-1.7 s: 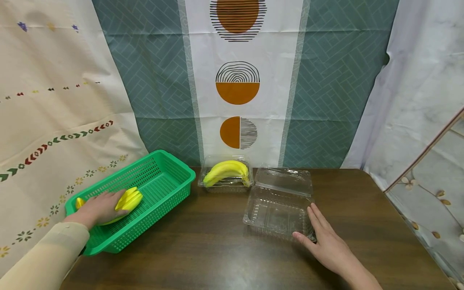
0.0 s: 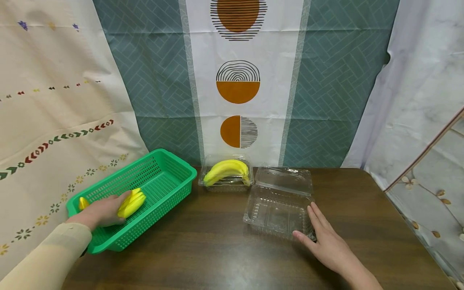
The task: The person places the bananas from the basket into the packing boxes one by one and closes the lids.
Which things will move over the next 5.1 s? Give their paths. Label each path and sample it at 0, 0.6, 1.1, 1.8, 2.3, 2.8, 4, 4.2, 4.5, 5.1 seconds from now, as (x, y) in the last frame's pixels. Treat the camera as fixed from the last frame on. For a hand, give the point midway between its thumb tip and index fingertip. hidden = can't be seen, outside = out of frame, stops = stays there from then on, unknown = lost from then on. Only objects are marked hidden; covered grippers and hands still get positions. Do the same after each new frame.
yellow banana bunch: (118, 208) (118, 206) (119, 205) (121, 203) (122, 200) (120, 195) (133, 180) (137, 178) (144, 176) (162, 173)
left hand: (125, 206) (128, 205) (126, 203) (125, 204) (126, 202) (125, 200) (139, 183) (144, 181) (150, 177) (166, 174)

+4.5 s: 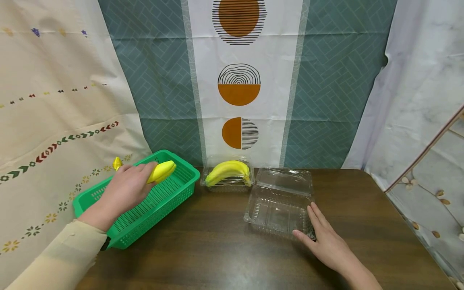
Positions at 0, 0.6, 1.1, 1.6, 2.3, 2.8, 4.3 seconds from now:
yellow banana bunch: (148, 175) (165, 173) (181, 170) (197, 171) (215, 174) (228, 177) (268, 195)
left hand: (154, 177) (169, 174) (185, 172) (200, 173) (219, 176) (231, 180) (271, 197)

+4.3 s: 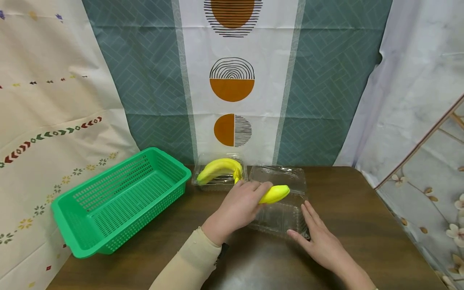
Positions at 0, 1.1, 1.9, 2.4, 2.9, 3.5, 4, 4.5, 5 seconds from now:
yellow banana bunch: (262, 195) (275, 210) (275, 212) (275, 213) (276, 215) stops
left hand: (266, 198) (277, 213) (277, 214) (277, 215) (279, 216) (279, 213) stops

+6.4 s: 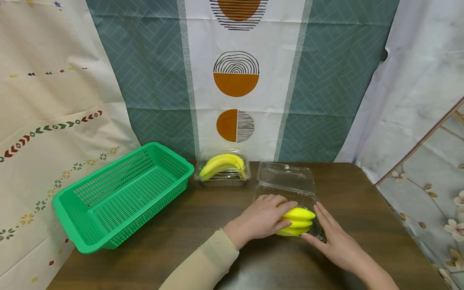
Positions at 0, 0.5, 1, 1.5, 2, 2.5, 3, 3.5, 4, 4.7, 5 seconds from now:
left hand: (292, 214) (291, 211) (278, 198) (267, 190) (265, 187) (265, 184) (267, 183) (266, 182) (267, 181) (265, 175) (263, 171)
right hand: (306, 219) (309, 221) (315, 210) (317, 204) (316, 199) (315, 198) unknown

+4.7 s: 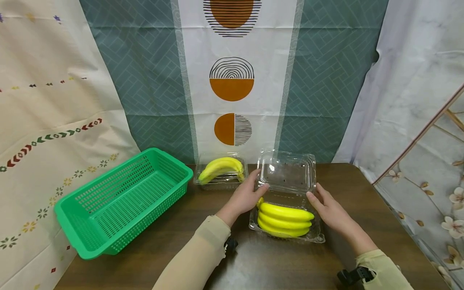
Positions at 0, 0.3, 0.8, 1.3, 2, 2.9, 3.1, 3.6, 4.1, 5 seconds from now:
clear plastic clamshell box: (286, 199) (286, 198) (287, 198) (288, 200) (289, 204) (287, 210) stops
left hand: (262, 177) (261, 173) (259, 169) (259, 166) (258, 171) (258, 191) (257, 195) (256, 205) (255, 212) (254, 215)
right hand: (311, 189) (312, 187) (314, 181) (318, 179) (323, 183) (325, 199) (325, 202) (323, 209) (320, 214) (318, 218)

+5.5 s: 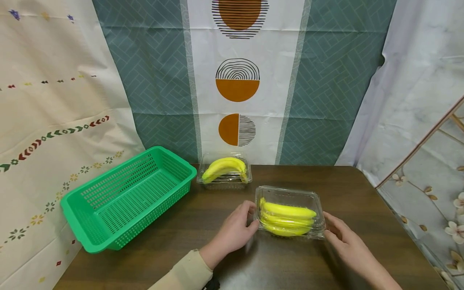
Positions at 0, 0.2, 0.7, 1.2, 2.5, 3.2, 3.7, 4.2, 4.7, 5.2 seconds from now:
left hand: (255, 215) (255, 215) (253, 224) (253, 226) (251, 228) (251, 229) (252, 226) (253, 221) (255, 215) (263, 216)
right hand: (320, 221) (320, 220) (319, 229) (320, 235) (322, 235) (324, 234) (324, 232) (323, 223) (318, 221) (312, 224)

